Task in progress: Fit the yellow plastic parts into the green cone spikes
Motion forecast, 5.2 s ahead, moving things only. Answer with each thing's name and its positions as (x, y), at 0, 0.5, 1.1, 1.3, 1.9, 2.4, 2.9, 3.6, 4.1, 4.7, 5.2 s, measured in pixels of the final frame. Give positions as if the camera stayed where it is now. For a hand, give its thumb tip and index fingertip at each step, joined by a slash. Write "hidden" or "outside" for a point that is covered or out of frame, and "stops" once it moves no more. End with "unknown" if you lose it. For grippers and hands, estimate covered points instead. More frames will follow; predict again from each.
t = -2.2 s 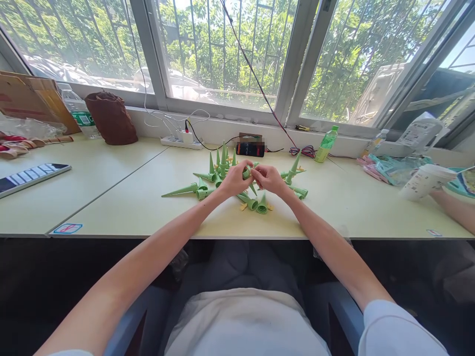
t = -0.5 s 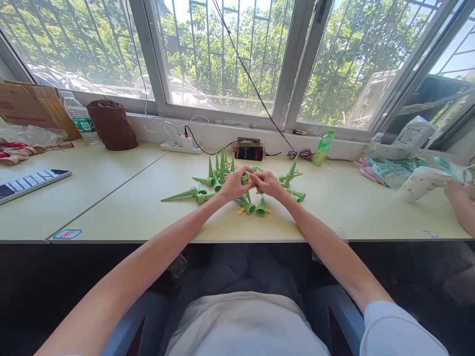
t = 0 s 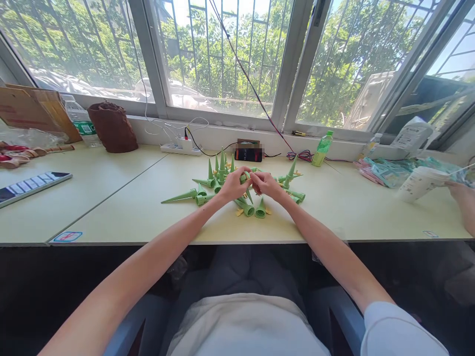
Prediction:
green cone spike: (246, 186) (248, 187) (248, 188) (248, 187) (249, 188) (248, 185) (243, 180) (238, 174) stops
right hand: (250, 174)/(254, 185) (250, 173)/(254, 184) (249, 172)/(258, 184) (250, 170)/(259, 183) (249, 170)/(259, 183) (249, 171)/(260, 185) (260, 174)/(261, 178) (272, 172)/(269, 175) (277, 178)/(274, 180) (276, 175)/(270, 174) (274, 184)/(268, 181)

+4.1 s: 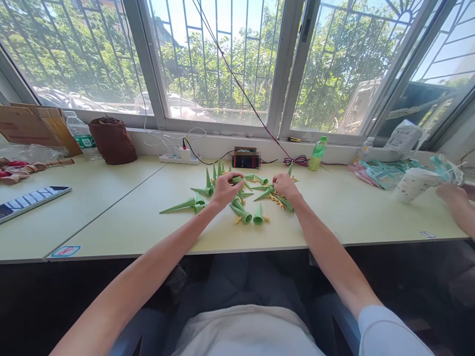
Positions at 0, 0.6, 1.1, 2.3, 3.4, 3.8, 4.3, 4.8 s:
small yellow plastic part: hidden hidden (266, 187) (257, 180) (252, 181) (254, 178) (249, 182) (248, 184)
left hand: (246, 181)/(245, 178) (245, 181)/(243, 179) (248, 182)/(244, 178) (250, 186)/(251, 185) (249, 184)/(249, 182) (246, 185)/(242, 180) (251, 184)/(243, 179) (252, 186)/(247, 181)
right hand: (275, 184)/(272, 186) (273, 181)/(268, 180) (272, 190)/(267, 188) (261, 179)/(257, 180) (259, 179)/(255, 181) (256, 179)/(252, 179) (252, 183)/(249, 183) (250, 184)/(249, 187)

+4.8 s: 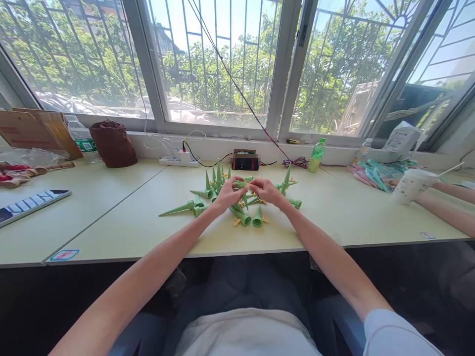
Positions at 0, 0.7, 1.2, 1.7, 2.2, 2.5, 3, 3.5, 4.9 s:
left hand: (252, 188)/(246, 183) (245, 182)/(241, 178) (239, 183)/(236, 178) (239, 190)/(240, 185) (243, 188)/(241, 183) (248, 188)/(246, 186) (253, 197)/(252, 186) (252, 194)/(251, 186) (238, 193)/(239, 194)
right hand: (249, 186)/(249, 189) (256, 185)/(255, 186) (259, 187)/(256, 187) (256, 193)/(256, 191) (255, 186)/(254, 185) (252, 185)/(252, 184) (251, 183)/(251, 183) (250, 184)/(249, 183) (261, 181)/(266, 183)

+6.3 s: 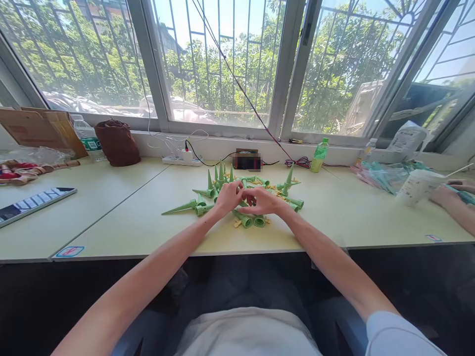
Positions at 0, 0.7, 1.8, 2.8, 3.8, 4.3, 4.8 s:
left hand: (241, 190)/(244, 192) (235, 177)/(236, 174) (240, 193)/(242, 190) (235, 194)/(242, 187) (236, 192)/(241, 190) (236, 192)/(241, 190) (236, 192)/(239, 186)
right hand: (241, 211)/(244, 204) (250, 189)/(253, 194) (258, 192)/(254, 190) (260, 189)/(253, 189) (263, 187)/(259, 186) stops

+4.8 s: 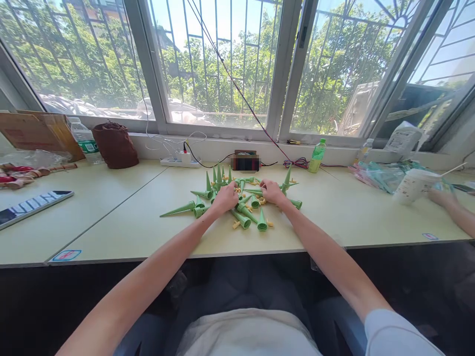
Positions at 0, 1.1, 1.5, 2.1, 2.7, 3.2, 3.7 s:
left hand: (235, 193)/(238, 188) (236, 193)/(236, 202) (236, 191)/(235, 201) (238, 191)/(235, 202) (247, 187)/(241, 184) (248, 189)/(246, 184) (240, 189)/(243, 185)
right hand: (263, 188)/(259, 188) (262, 189)/(258, 189) (261, 189)/(258, 189) (261, 190)/(258, 189) (259, 189)/(256, 189) (262, 184)/(259, 184) (267, 177)/(263, 177)

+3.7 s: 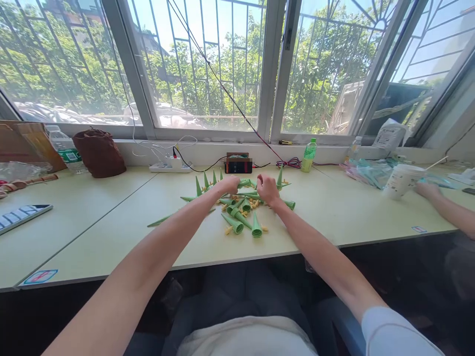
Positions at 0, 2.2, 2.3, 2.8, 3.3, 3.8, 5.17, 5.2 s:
green cone spike: hidden hidden (251, 179) (251, 183) (246, 186) (246, 192) (249, 173) (249, 172)
right hand: (260, 179)/(255, 179) (258, 195)/(246, 198) (261, 191)/(248, 193) (263, 191)/(257, 190) (258, 194)/(252, 195) stops

